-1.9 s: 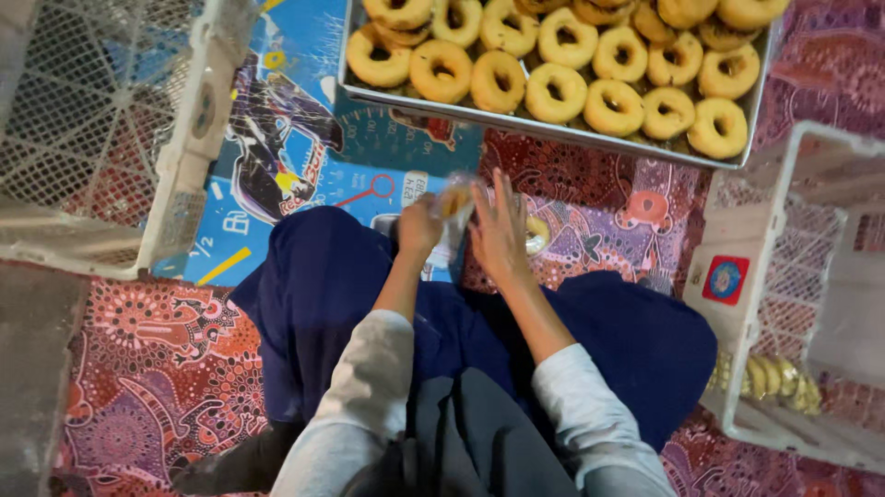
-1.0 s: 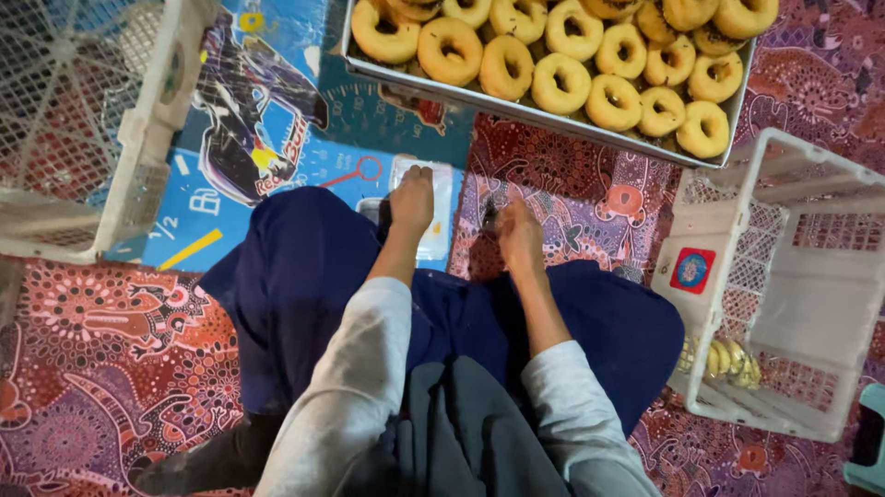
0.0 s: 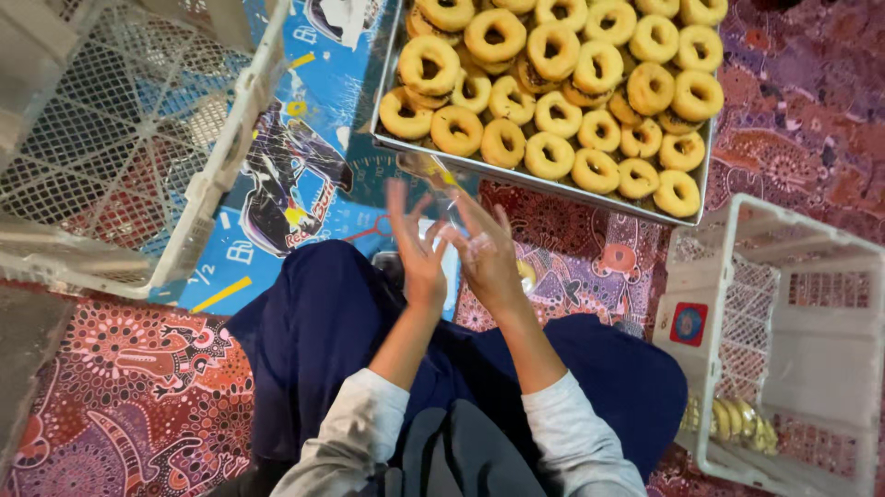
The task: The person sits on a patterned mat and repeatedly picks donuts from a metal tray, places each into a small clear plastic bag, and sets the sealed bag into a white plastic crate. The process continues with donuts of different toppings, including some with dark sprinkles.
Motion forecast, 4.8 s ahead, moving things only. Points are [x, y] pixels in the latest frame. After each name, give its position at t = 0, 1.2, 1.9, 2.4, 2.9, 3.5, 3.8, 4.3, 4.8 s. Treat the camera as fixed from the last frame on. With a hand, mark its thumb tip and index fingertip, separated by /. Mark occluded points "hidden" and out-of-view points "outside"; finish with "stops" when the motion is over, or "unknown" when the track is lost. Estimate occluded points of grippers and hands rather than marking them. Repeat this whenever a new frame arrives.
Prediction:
donut with dark sprinkles: [429, 65] [417, 225] [448, 220] [398, 277] [346, 335] [358, 330] [365, 328] [369, 336] [376, 344]
clear plastic bag with yellow logo: [440, 196] [374, 190] [439, 215] [384, 313] [347, 327] [358, 324] [364, 323] [369, 328] [375, 330]
left hand: [442, 227]/[408, 194] [350, 189]/[348, 166] [479, 301]/[438, 229] [371, 323]/[368, 311] [326, 311]/[344, 306] [356, 321]/[366, 307] [348, 315]/[356, 303] [343, 320]/[350, 308] [325, 317]/[344, 314]
right hand: [449, 238]/[454, 201] [421, 256]/[443, 210] [455, 250]/[475, 201] [392, 314]/[392, 305] [365, 336]/[364, 329] [371, 304]/[354, 278] [396, 300]/[384, 274] [417, 284]/[414, 260] [397, 306]/[368, 307]

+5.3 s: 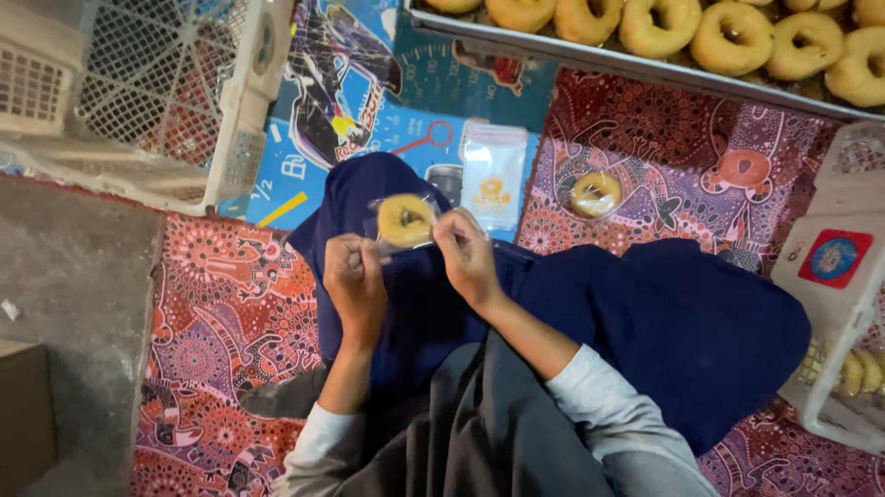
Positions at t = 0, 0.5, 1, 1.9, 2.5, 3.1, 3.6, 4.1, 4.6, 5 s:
donut with dark sprinkles: [405, 221] [600, 176] [599, 190] stops
donut with dark sprinkles: outside outside outside outside outside [419, 116] [409, 244] [382, 279] [416, 247] [397, 254]
clear plastic bag with yellow logo: [405, 224] [593, 176] [597, 192] stops
clear plastic bag with yellow logo: hidden [495, 178] [499, 165] [482, 119] [371, 92] [423, 99] [418, 228] [398, 260] [423, 230] [399, 235]
left hand: [371, 237]/[371, 242] [496, 154]/[499, 127] [502, 145]/[494, 111] [473, 190]/[453, 128] [319, 78]/[353, 69] [395, 117]/[416, 70] [429, 250]/[428, 239] [386, 246]/[396, 235] [401, 253]/[389, 236] [357, 232]/[373, 219]
right hand: [440, 224]/[440, 233] [621, 162]/[632, 147] [512, 140]/[514, 131] [491, 167]/[491, 126] outside [429, 142]/[447, 72] [450, 235]/[438, 206] [401, 259]/[379, 237] [444, 256]/[439, 216] [431, 233]/[421, 223]

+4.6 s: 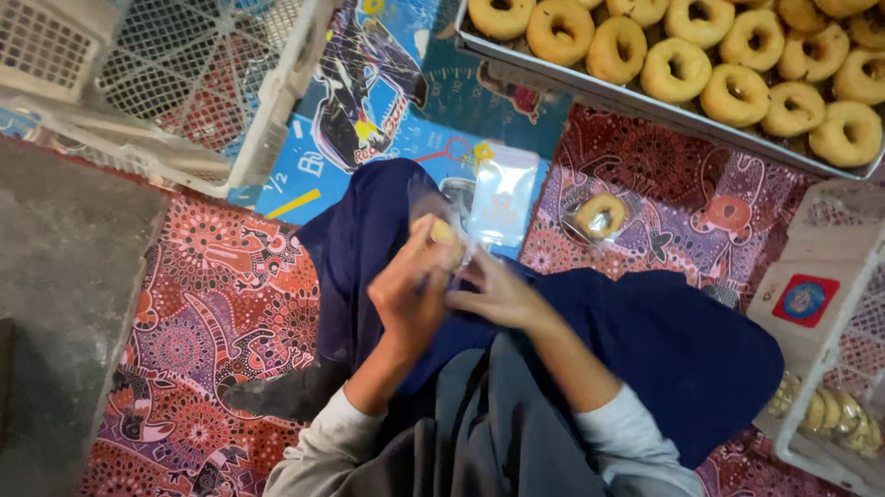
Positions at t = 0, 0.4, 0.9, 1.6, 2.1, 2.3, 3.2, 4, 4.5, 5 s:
donut with dark sprinkles: [444, 242] [415, 255] [414, 274] [405, 249] [412, 256] [406, 260] [417, 246] [603, 219] [645, 232] [843, 348]
donut sealed in clear bag: hidden hidden hidden hidden hidden hidden hidden [596, 227] [620, 238] [837, 357]
clear plastic bag with yellow logo: [442, 235] [413, 242] [412, 256] [407, 249] [409, 246] [404, 255] [415, 247] [596, 221] [626, 233] [833, 350]
left hand: [425, 250]/[414, 233] [373, 234]/[388, 225] [374, 235]/[383, 245] [361, 251]/[369, 257] [369, 244]/[380, 253] [369, 242]/[378, 250] [384, 250]/[385, 265] [599, 212]/[581, 203] [565, 205]/[570, 212] [459, 129]/[459, 124]
right hand: [456, 265]/[454, 226] [445, 242]/[434, 233] [438, 239]/[432, 237] [452, 225]/[430, 210] [489, 180]/[478, 173] [445, 235]/[431, 239] [445, 255]/[444, 262] [605, 214]/[612, 226] [645, 233]/[649, 217] [830, 350]/outside

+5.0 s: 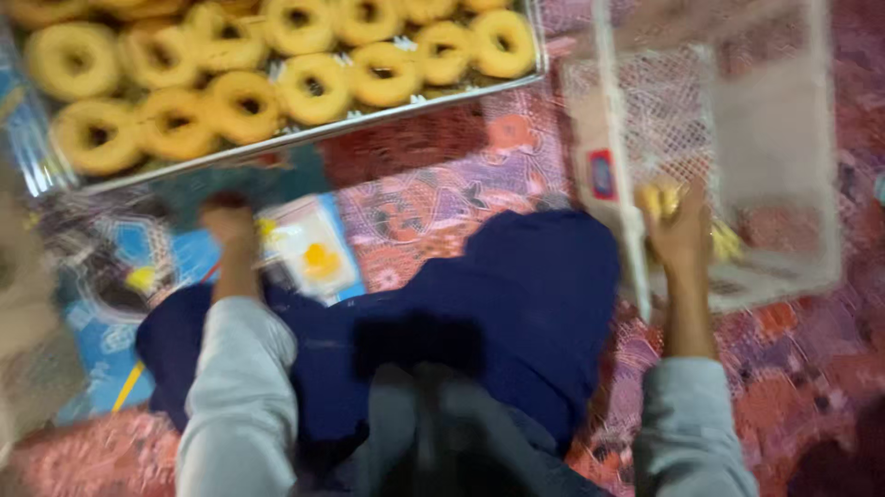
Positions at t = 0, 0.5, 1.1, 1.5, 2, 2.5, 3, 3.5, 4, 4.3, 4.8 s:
donut with dark sprinkles: [243, 108] [243, 108] [243, 108] [243, 108] [243, 108] [243, 108] [247, 129] [209, 269] [196, 231] [185, 261] [196, 321]
clear plastic bag with yellow logo: hidden [292, 250] [292, 268] [298, 285] [273, 259] [216, 246] [176, 238] [176, 245] [173, 210] [157, 264] [188, 315]
left hand: [244, 194]/[241, 189] [341, 245]/[326, 232] [296, 258]/[272, 240] [309, 256]/[311, 240] [281, 243]/[274, 235] [221, 245]/[172, 219] [115, 238]/[135, 233] [103, 267]/[122, 210] [249, 272]/[206, 274] [271, 318]/[236, 312] [225, 343]/[195, 340]
right hand: [658, 206]/[713, 189] [412, 265]/[410, 210] [313, 255]/[314, 244] [313, 249]/[303, 206] [304, 281]/[290, 257] [264, 283]/[239, 256] [279, 137]/[226, 108] [243, 302]/[242, 236] [249, 261]/[225, 201] [235, 288]/[206, 230] [253, 307]/[226, 280]

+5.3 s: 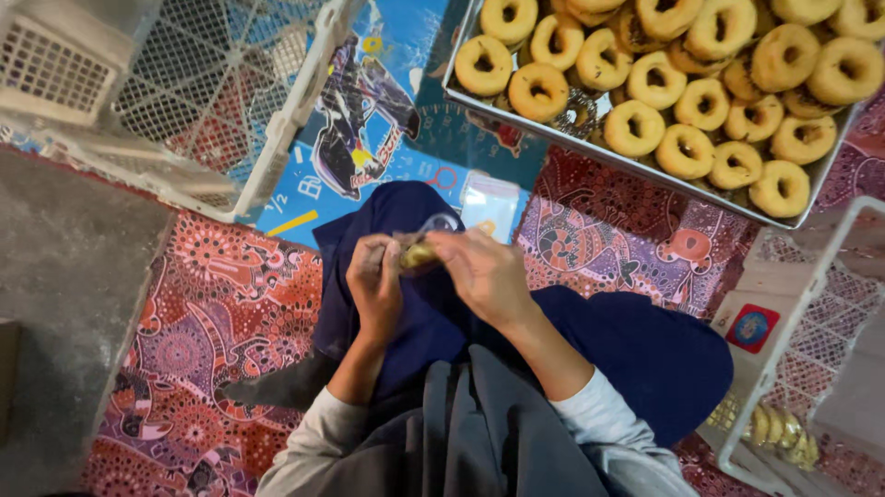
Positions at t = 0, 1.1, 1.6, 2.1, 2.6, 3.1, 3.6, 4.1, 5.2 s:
donut with dark sprinkles: [419, 255] [421, 252] [413, 240] [493, 240] [512, 244] [530, 248] [549, 252] stops
donut with dark sprinkles: [633, 128] [633, 128] [633, 128] [633, 128] [633, 128] [633, 128] [633, 128] [633, 116] [541, 159]
clear plastic bag with yellow logo: [422, 248] [422, 247] [414, 236] [489, 240] [509, 244] [529, 248] [549, 252] stops
clear plastic bag with yellow logo: hidden hidden hidden hidden [484, 216] [498, 217] [490, 178] [474, 154] [526, 149]
left hand: [395, 242]/[398, 242] [374, 234]/[395, 226] [382, 247]/[388, 252] [451, 225]/[452, 225] [483, 205]/[487, 201] [493, 170]/[490, 157] [483, 168]/[470, 137] [434, 125]/[467, 132] [534, 216]/[513, 183]
right hand: [436, 249]/[437, 239] [435, 244]/[422, 230] [446, 232]/[448, 244] [511, 228]/[510, 221] [528, 196]/[545, 187] [537, 197]/[548, 171] [518, 214]/[516, 203] [600, 136]/[666, 83] [538, 187]/[569, 133]

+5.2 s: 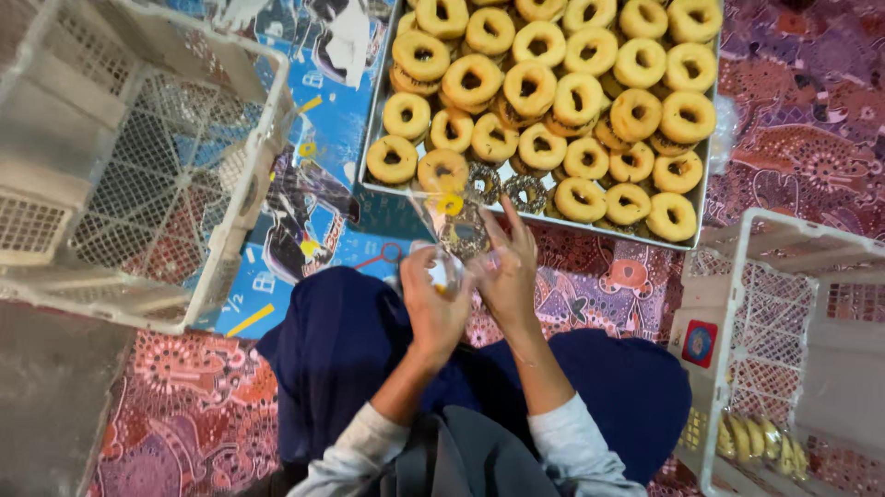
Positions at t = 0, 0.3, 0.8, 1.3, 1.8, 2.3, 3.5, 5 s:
donut with dark sprinkles: [463, 228] [438, 250] [402, 298] [367, 344] [389, 329] [364, 336] [433, 308] [512, 290]
clear plastic bag with yellow logo: [452, 220] [432, 242] [375, 333] [370, 333] [388, 323] [362, 327] [432, 308] [508, 285]
clear plastic bag with yellow logo: hidden hidden hidden hidden hidden hidden [442, 272] [454, 248]
left hand: [474, 276]/[448, 250] [463, 313]/[460, 280] [347, 331]/[353, 320] [354, 335]/[356, 322] [354, 323]/[361, 320] [330, 330]/[338, 337] [415, 314]/[408, 313] [447, 223]/[438, 218]
right hand: [468, 251]/[483, 202] [455, 276]/[454, 230] [362, 350]/[373, 350] [416, 312]/[415, 301] [401, 305]/[392, 307] [389, 329]/[380, 324] [451, 296]/[452, 288] [523, 238]/[541, 222]

